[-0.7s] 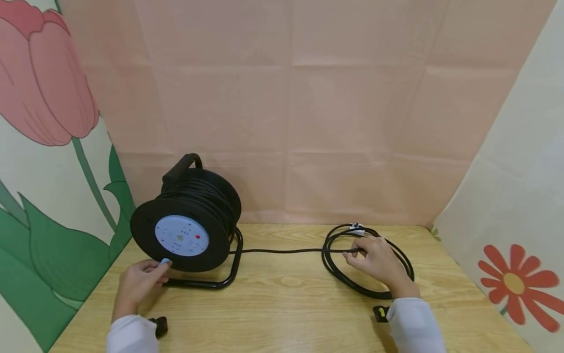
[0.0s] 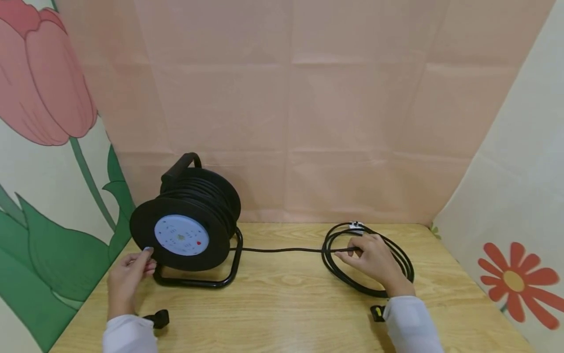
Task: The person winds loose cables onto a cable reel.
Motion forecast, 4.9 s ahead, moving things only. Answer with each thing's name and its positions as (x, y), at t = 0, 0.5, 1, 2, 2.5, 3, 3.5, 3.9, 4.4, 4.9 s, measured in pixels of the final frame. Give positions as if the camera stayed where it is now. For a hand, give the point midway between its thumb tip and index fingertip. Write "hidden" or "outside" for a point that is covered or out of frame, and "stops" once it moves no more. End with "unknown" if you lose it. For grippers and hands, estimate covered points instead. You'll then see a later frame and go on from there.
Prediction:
black cable with white plug: (342, 252) (341, 253) (339, 253) (339, 254) (337, 253) (333, 254) (328, 251) (329, 252) (335, 252) (338, 253)
left hand: (166, 252) (156, 243) (151, 234) (148, 223) (151, 218) (158, 213) (166, 210) (176, 209) (188, 209) (204, 212)
right hand: (359, 256) (355, 258) (353, 257) (348, 258) (342, 258) (334, 258) (325, 257) (317, 247) (304, 239) (295, 238)

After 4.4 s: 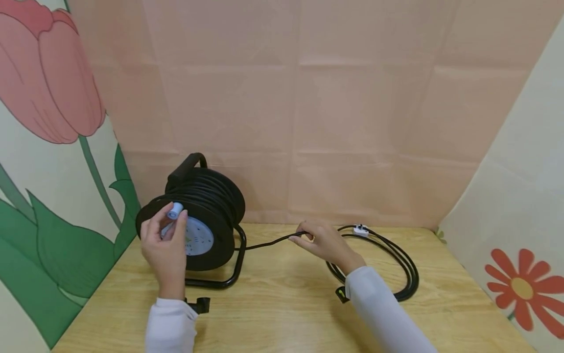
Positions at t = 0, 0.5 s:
left hand: (193, 209) (209, 212)

